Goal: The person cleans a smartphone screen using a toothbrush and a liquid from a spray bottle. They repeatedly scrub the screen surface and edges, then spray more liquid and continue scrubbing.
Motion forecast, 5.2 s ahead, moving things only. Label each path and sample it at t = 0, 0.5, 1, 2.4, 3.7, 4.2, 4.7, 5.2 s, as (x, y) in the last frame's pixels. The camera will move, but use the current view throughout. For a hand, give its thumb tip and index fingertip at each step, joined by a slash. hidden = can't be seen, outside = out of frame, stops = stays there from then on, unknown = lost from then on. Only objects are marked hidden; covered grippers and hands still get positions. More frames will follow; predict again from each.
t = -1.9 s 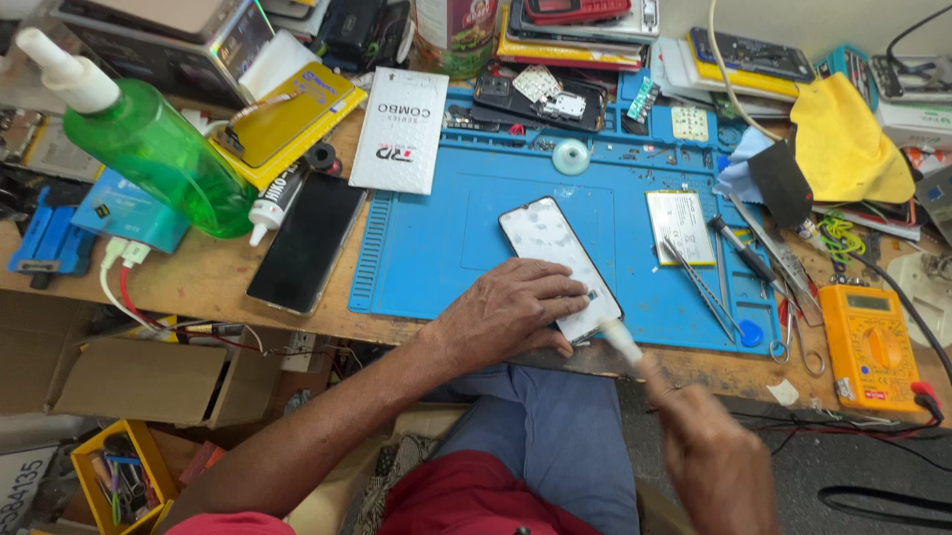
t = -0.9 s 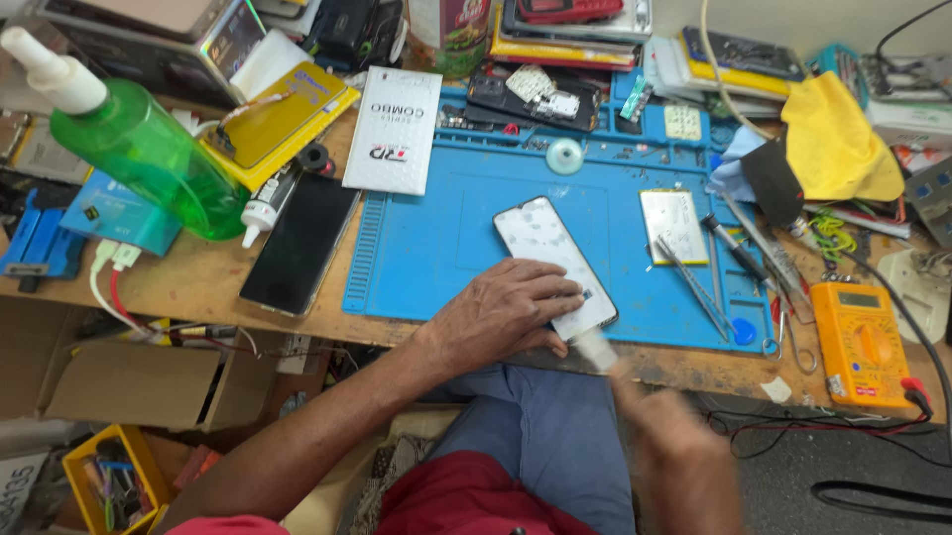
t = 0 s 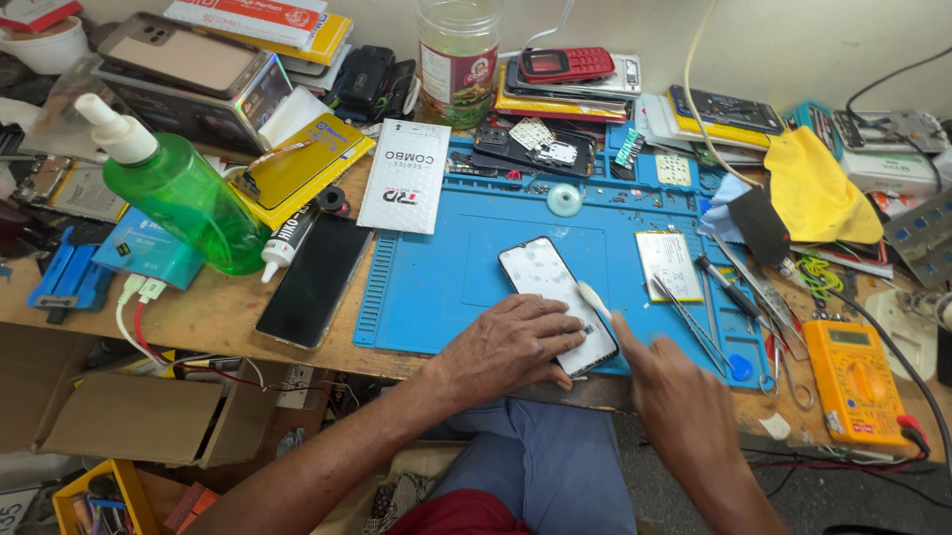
green and white toothbrush: (619, 330) (588, 291) (585, 292) (691, 283) stops
metal tweezers: (693, 324) (693, 324) (693, 324) (729, 279) (681, 350) (676, 350) (668, 340) (653, 322)
right hand: (640, 364)/(615, 310) (614, 317)/(591, 270) (608, 316)/(588, 275) (717, 286)/(710, 285) (632, 342)/(636, 326) (630, 342)/(634, 327) (624, 331)/(627, 317) (614, 319)/(619, 305)

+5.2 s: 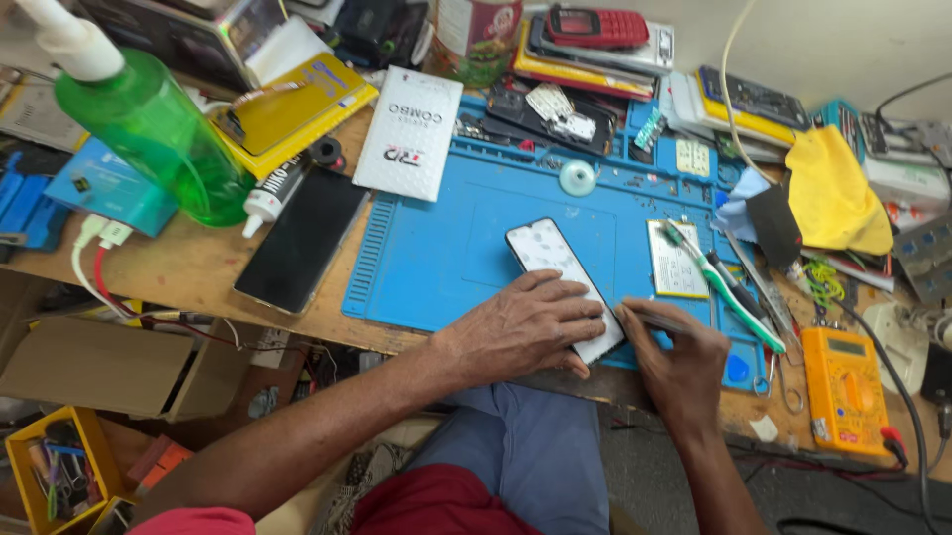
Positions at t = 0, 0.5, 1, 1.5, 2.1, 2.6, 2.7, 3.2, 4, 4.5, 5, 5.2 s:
metal tweezers: (668, 325) (667, 322) (669, 321) (662, 299) (634, 260) (620, 228) (622, 228) (626, 227) (616, 230) (602, 236) (627, 224) (636, 231)
left hand: (583, 378)/(600, 329) (585, 382)/(600, 329) (586, 383)/(600, 334) (589, 385)/(602, 336) (591, 388)/(603, 340) (592, 390)/(601, 343) (589, 392)/(602, 343) (588, 388)/(605, 339) (587, 390)/(604, 338) (587, 388)/(602, 340) (585, 392)/(607, 338) (555, 327)/(566, 244)
right hand: (625, 317)/(632, 302) (621, 315)/(625, 297) (619, 307)/(621, 290) (612, 294)/(615, 278) (591, 258)/(596, 245) (579, 236)/(584, 223) (576, 226)/(581, 214) (578, 228)/(582, 214) (568, 231)/(571, 217) (563, 236)/(565, 221) (579, 227)/(585, 213) (584, 230)/(586, 218)

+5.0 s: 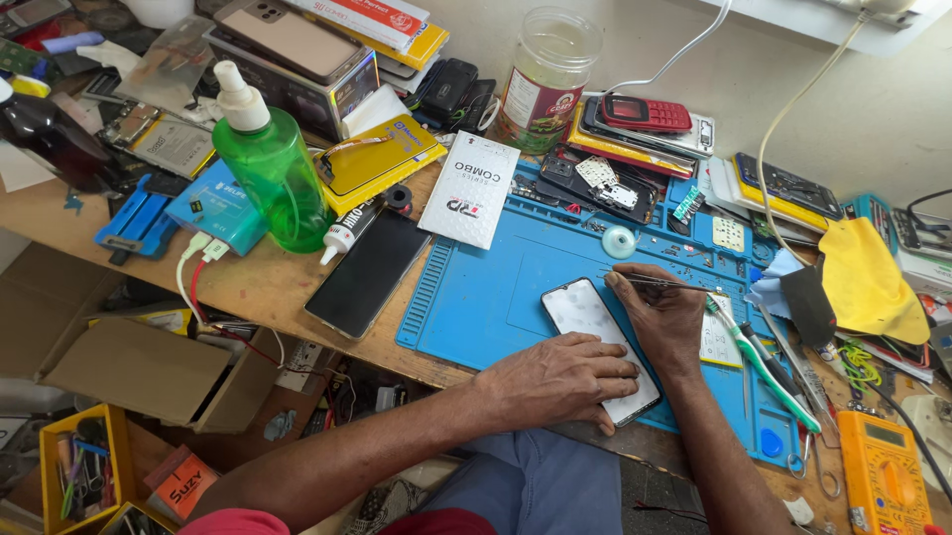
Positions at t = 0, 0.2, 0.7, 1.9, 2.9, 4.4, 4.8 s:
metal tweezers: (657, 282) (666, 289) (735, 392) (742, 438) (752, 417) (725, 434) (708, 433)
left hand: (611, 439)/(635, 388) (585, 372)/(601, 295) (563, 362)/(593, 260) (571, 374)/(605, 291) (568, 373)/(603, 295) (593, 402)/(580, 323) (588, 402)/(578, 327)
right hand: (612, 281)/(618, 269) (617, 285)/(619, 273) (686, 373)/(689, 357) (694, 416)/(698, 400) (702, 411)/(704, 394) (685, 411)/(689, 394) (673, 405)/(679, 388)

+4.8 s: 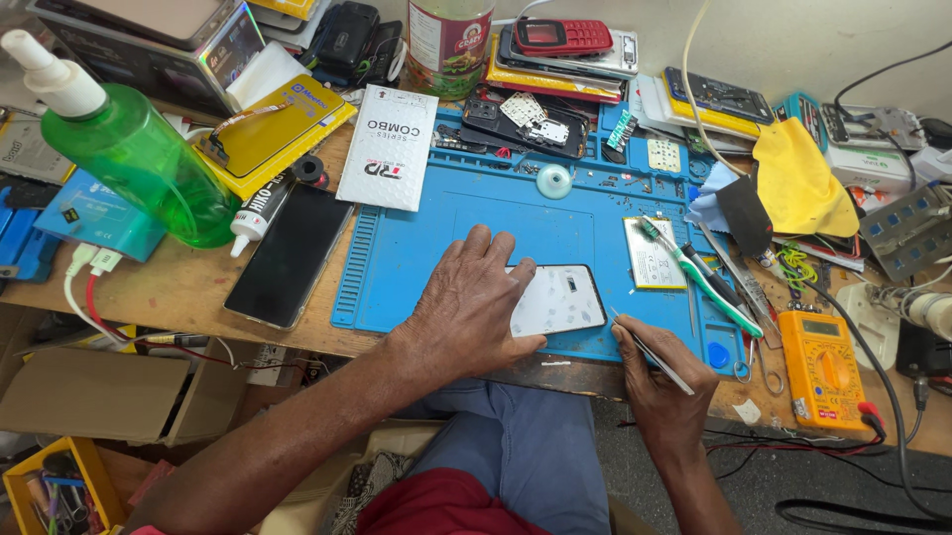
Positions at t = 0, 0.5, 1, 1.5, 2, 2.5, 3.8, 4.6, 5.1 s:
metal tweezers: (654, 355) (652, 358) (642, 347) (652, 347) (640, 333) (646, 317) (641, 319) (654, 321) (651, 319)
left hand: (535, 346)/(517, 273) (528, 345)/(519, 273) (526, 345)/(518, 280) (526, 343)/(510, 286) (525, 344)/(509, 288) (527, 346)/(507, 293) (534, 345)/(534, 296) stops
right hand: (620, 334)/(624, 316) (621, 329)/(626, 312) (609, 321)/(614, 301) (619, 324)/(624, 309) (609, 309)/(613, 293) (612, 298)/(615, 286) stops

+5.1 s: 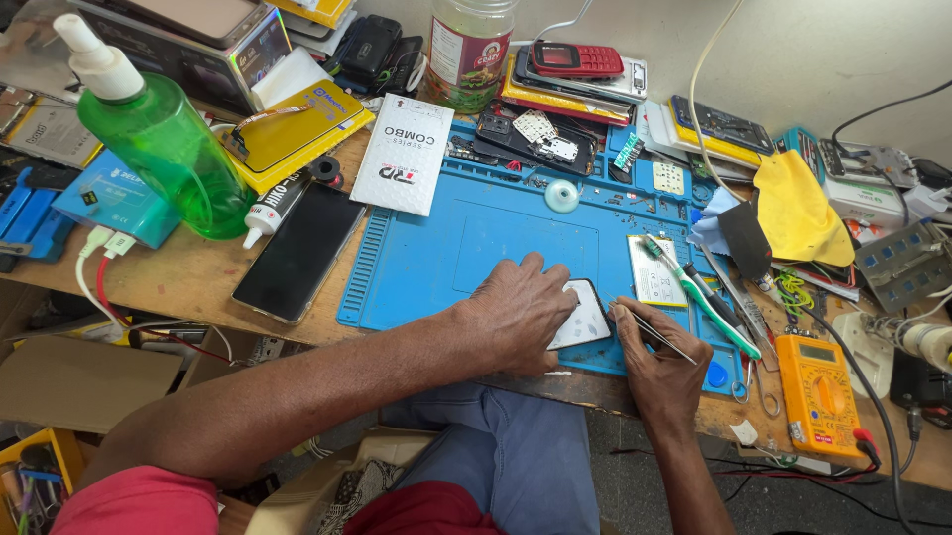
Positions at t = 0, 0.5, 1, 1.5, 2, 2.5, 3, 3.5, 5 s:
smartphone with white screen panel: (540, 318) (541, 317) (540, 317) (535, 318) (533, 317) (533, 314) (539, 316) (541, 318) (507, 302)
metal tweezers: (657, 334) (655, 333) (648, 329) (643, 331) (645, 304) (714, 316) (650, 312) (672, 307) (646, 294)
left hand: (549, 364)/(540, 309) (547, 362)/(539, 311) (548, 363)/(539, 313) (546, 361)/(542, 309) (535, 357)/(555, 306) (539, 361)/(564, 298) (546, 354)/(555, 300) (547, 354)/(561, 295) (504, 335)/(530, 276)
right hand: (618, 314)/(623, 299) (616, 314)/(623, 299) (613, 310)/(618, 296) (607, 304)/(612, 290) (608, 294)/(609, 283) (667, 301)/(662, 299) (612, 299)/(615, 282) (635, 284)/(631, 274) (616, 303)/(620, 319)

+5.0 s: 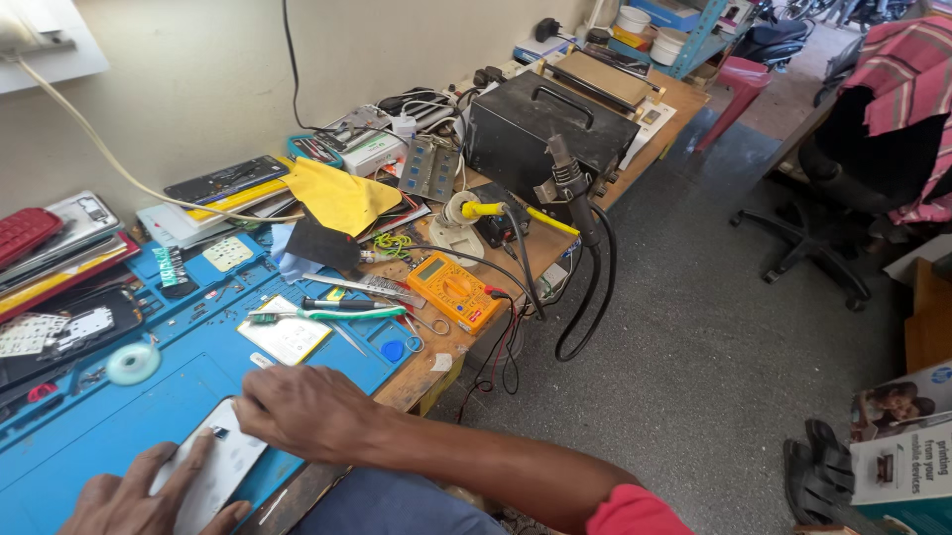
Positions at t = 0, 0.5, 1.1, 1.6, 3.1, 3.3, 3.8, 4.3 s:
smartphone with white screen panel: (204, 479) (199, 456) (191, 459) (192, 451) (190, 455) (191, 453) (173, 437) (168, 445)
metal tweezers: (262, 361) (262, 361) (309, 325) (298, 326) (282, 347) (276, 345) (292, 348) (308, 351)
left hand: (234, 505)/(201, 433) (201, 510)/(190, 428) (232, 507)/(221, 457) (231, 466)/(239, 420) (233, 460)/(236, 423) (237, 459)/(239, 422) (228, 458)/(246, 418) (229, 462)/(245, 424)
right hand: (239, 409)/(266, 408) (404, 415)/(393, 382) (333, 349)/(314, 309) (281, 360)/(277, 342) (264, 374)/(268, 359) (265, 374)/(269, 359) (272, 375)/(265, 362) (294, 363)/(283, 357)

